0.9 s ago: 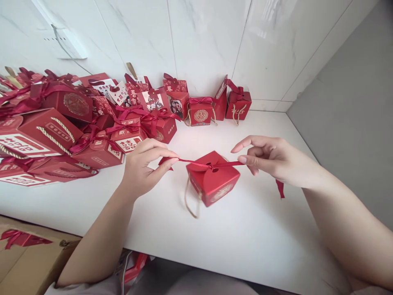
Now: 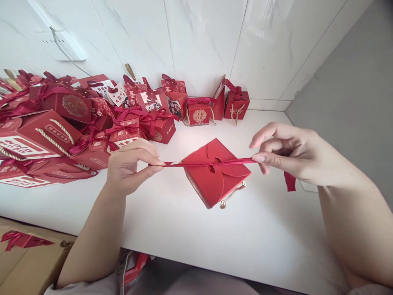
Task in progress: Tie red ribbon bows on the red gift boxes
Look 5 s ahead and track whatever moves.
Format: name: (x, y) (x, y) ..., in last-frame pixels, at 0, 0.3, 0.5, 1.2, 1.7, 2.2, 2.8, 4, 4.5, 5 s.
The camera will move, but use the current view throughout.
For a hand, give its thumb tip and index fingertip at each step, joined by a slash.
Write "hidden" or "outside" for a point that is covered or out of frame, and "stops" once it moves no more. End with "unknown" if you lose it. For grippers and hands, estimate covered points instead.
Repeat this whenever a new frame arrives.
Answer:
red gift box with red ribbon and rope handle: (216, 172) (207, 177) (206, 170) (207, 171) (210, 171) (209, 179) (220, 201) (210, 187) stops
left hand: (164, 165)/(164, 166) (165, 165)/(165, 169) (171, 173)/(174, 167) (191, 165)/(184, 168) (191, 160)/(185, 179) (183, 166)/(176, 176) (180, 195)/(172, 193) (193, 176)/(180, 186) (194, 184)/(182, 188) (197, 183)/(185, 187)
right hand: (254, 157)/(252, 151) (243, 159)/(238, 150) (244, 171)/(235, 160) (228, 182)/(238, 179) (228, 178)/(230, 182) (228, 175)/(234, 186) (239, 180)/(245, 189) (233, 178)/(237, 188) (231, 183)/(239, 192) (231, 184)/(235, 190)

